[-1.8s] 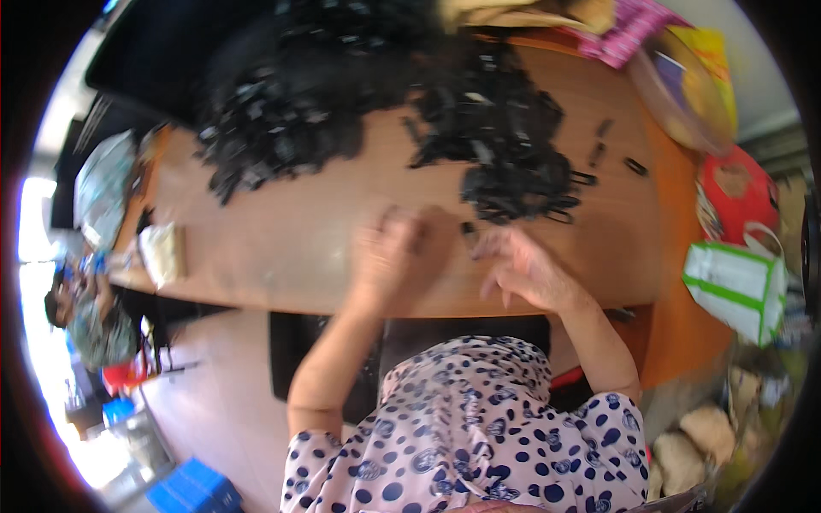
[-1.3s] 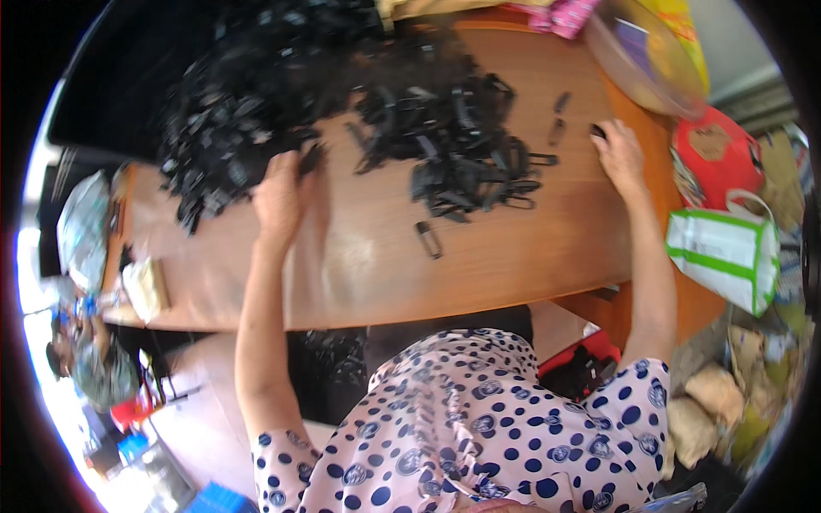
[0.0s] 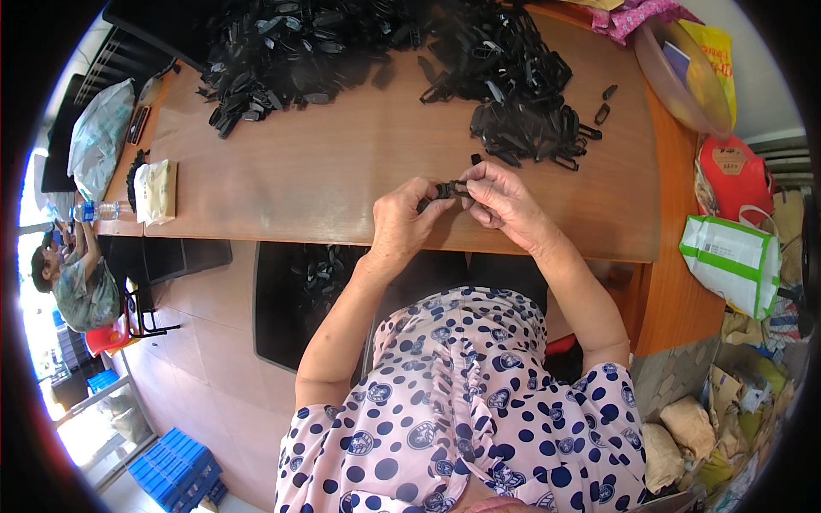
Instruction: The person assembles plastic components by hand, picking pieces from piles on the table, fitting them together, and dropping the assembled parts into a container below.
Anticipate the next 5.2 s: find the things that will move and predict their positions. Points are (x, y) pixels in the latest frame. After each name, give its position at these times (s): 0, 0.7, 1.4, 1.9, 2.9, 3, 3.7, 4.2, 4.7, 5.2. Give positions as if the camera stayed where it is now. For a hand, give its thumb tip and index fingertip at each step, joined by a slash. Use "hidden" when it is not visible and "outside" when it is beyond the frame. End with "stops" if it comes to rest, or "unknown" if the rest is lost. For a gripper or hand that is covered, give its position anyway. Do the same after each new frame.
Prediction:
black plastic loop frame: (462, 189) (460, 204) (375, 284) hidden hidden hidden hidden hidden hidden hidden
black plastic clip body: (440, 192) (444, 209) (387, 263) hidden hidden hidden hidden hidden hidden hidden
black plastic loop frame: (477, 162) (477, 162) (477, 162) hidden hidden hidden (474, 163) (490, 156) (496, 195) (464, 196)
black plastic clip body: hidden hidden hidden hidden hidden hidden hidden hidden (416, 184) (444, 197)
heap of black plastic clip bodies: (289, 58) (289, 58) (289, 58) (289, 58) (303, 70) (310, 71) (333, 98) (324, 82) stops
left hand: (445, 201)/(431, 197) (442, 217)/(440, 200) (387, 277)/(395, 256) (273, 251)/(254, 230) (245, 66)/(233, 65) (255, 67)/(244, 65) (283, 99)/(259, 95) (346, 185)/(339, 176) (411, 194)/(416, 173) (446, 208)/(445, 185)
right hand: (472, 184)/(465, 187) (458, 203)/(464, 201) (388, 266)/(370, 275) (451, 188)/(458, 159) (478, 176)/(479, 161) (478, 174)/(479, 161) (478, 170)/(486, 152) (491, 161)/(491, 154) (504, 196)/(503, 182) (474, 193)/(473, 187)

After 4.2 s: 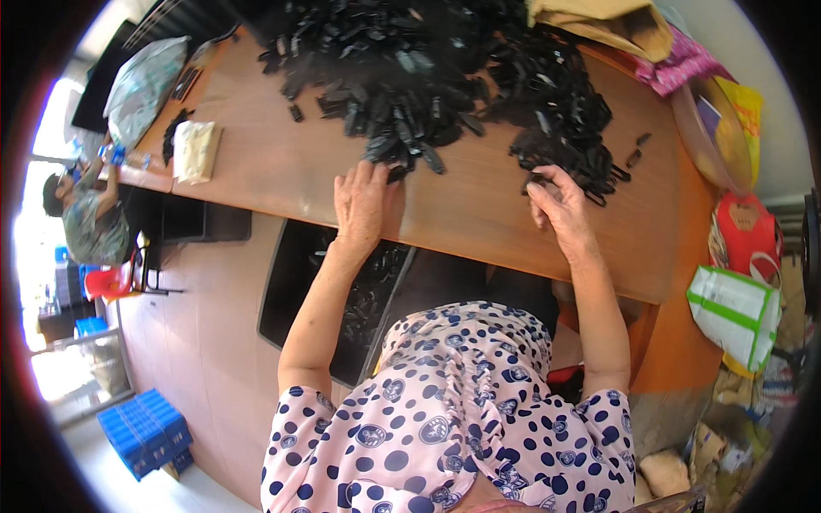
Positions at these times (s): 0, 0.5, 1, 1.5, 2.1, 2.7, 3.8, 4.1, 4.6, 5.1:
black plastic loop frame: (534, 183) (534, 220) (510, 215) (498, 238) (497, 252) hidden hidden hidden hidden hidden
black plastic clip body: hidden (462, 196) (486, 213) (484, 236) (484, 240) hidden hidden hidden hidden hidden
black plastic clip body: hidden hidden hidden hidden hidden hidden (473, 193) (483, 200) (475, 207) (489, 220)
black plastic loop frame: hidden hidden hidden hidden hidden hidden (586, 151) (526, 192) (519, 218) (517, 225)
left hand: (393, 185)/(388, 175) (456, 204)/(464, 186) (486, 223)/(489, 202) (479, 245)/(482, 227) (479, 245)/(485, 237) (420, 185)/(423, 174) (472, 185)/(476, 173) (487, 213)/(487, 194) (470, 200)/(474, 188) (491, 234)/(491, 211)
right hand: (533, 189)/(533, 182) (540, 222)/(540, 209) (516, 214)/(516, 208) (501, 238)/(507, 236) (507, 238)/(464, 246) (552, 181)/(555, 165) (591, 147)/(583, 147) (527, 201)/(530, 185) (522, 223)/(517, 212) (521, 226)/(514, 218)

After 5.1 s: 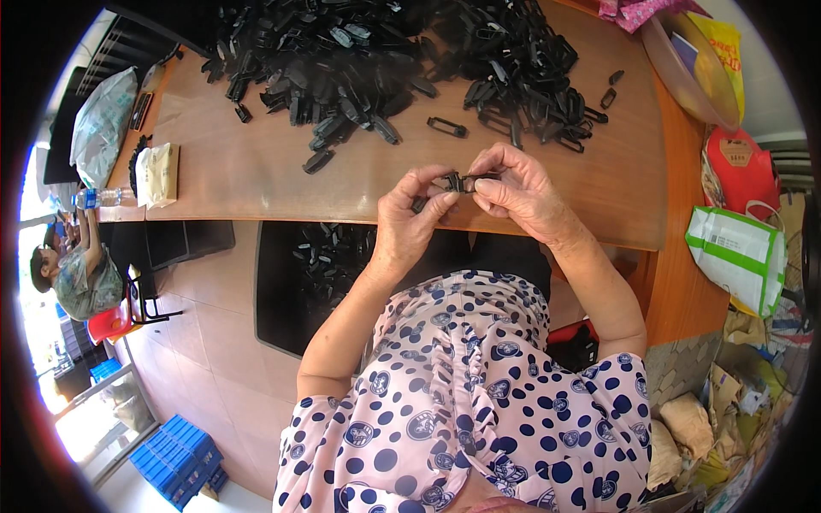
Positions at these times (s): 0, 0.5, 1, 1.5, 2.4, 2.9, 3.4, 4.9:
black plastic clip body: (449, 182) (453, 192) (444, 215) (433, 229) hidden hidden hidden hidden
black plastic loop frame: (478, 182) (472, 190) (458, 215) (440, 231) hidden hidden hidden hidden
black plastic loop frame: (446, 127) (446, 127) (446, 127) (446, 127) (441, 121) (436, 166) (452, 181) (435, 196)
black plastic clip body: (318, 160) (318, 160) (318, 160) (318, 160) (321, 160) (410, 172) (429, 183) (426, 183)
left hand: (453, 196)/(450, 172) (453, 206)/(451, 185) (438, 222)/(437, 207) (433, 240)/(435, 212) (321, 166)/(314, 151) (404, 177)/(415, 155) (432, 196)/(430, 175) (425, 188)/(441, 183)
right hand: (482, 182)/(474, 175) (481, 185)/(479, 180) (461, 209)/(474, 209) (433, 228)/(409, 226) (449, 130)/(453, 114) (447, 166)/(433, 166) (463, 176)/(452, 176) (442, 183)/(417, 208)

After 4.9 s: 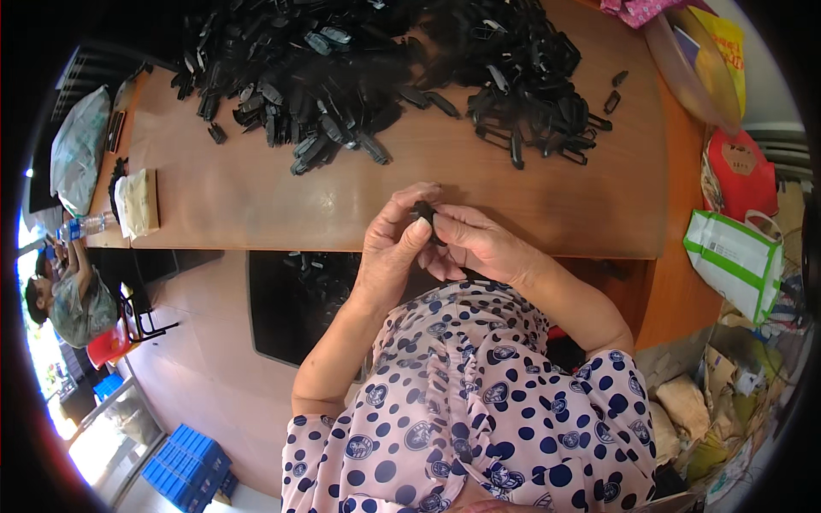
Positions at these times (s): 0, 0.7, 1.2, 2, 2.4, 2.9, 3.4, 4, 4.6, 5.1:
black plastic clip body: (373, 147) (378, 145) (424, 176) (437, 207) (444, 213) (451, 204) (401, 239) hidden hidden hidden
black plastic loop frame: (494, 136) (496, 136) (473, 178) (457, 212) (458, 214) (465, 207) (410, 243) hidden hidden hidden
black plastic loop frame: hidden hidden hidden (510, 147) (510, 147) (510, 147) (510, 147) (502, 140) (469, 200) (485, 228)
black plastic clip body: hidden hidden hidden hidden hidden hidden hidden (319, 141) (424, 187) (456, 217)
left hand: (422, 219)/(437, 207) (359, 151)/(366, 136) (433, 193)/(428, 160) (437, 216)/(438, 196) (439, 221)/(446, 199) (461, 220)/(457, 201) (408, 253)/(426, 237) (321, 148)/(310, 133) (422, 194)/(428, 176) (456, 229)/(455, 205)
right hand: (440, 212)/(413, 235) (519, 140)/(516, 123) (483, 172)/(473, 159) (464, 209)/(461, 202) (465, 212)/(464, 207) (464, 199)/(460, 202) (414, 244)/(387, 245) (495, 142)/(505, 126) (476, 199)/(466, 190) (488, 216)/(483, 214)

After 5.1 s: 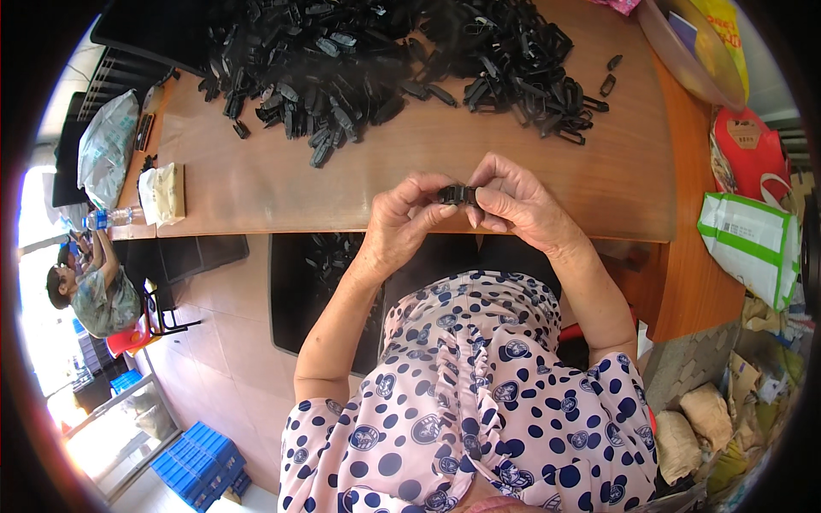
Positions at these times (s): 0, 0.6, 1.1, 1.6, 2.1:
black plastic loop frame: (471, 195) (453, 214) (413, 192) (372, 182) hidden
black plastic clip body: (452, 195) (441, 215) (422, 187) (382, 187) hidden
left hand: (452, 206)/(451, 184) (444, 224)/(442, 205) (412, 189)/(427, 176) (370, 182)/(401, 181) (330, 159)/(319, 156)
right hand: (479, 189)/(475, 189) (458, 206)/(459, 215) (436, 182)/(400, 189) (392, 192)/(377, 190) (446, 93)/(449, 81)

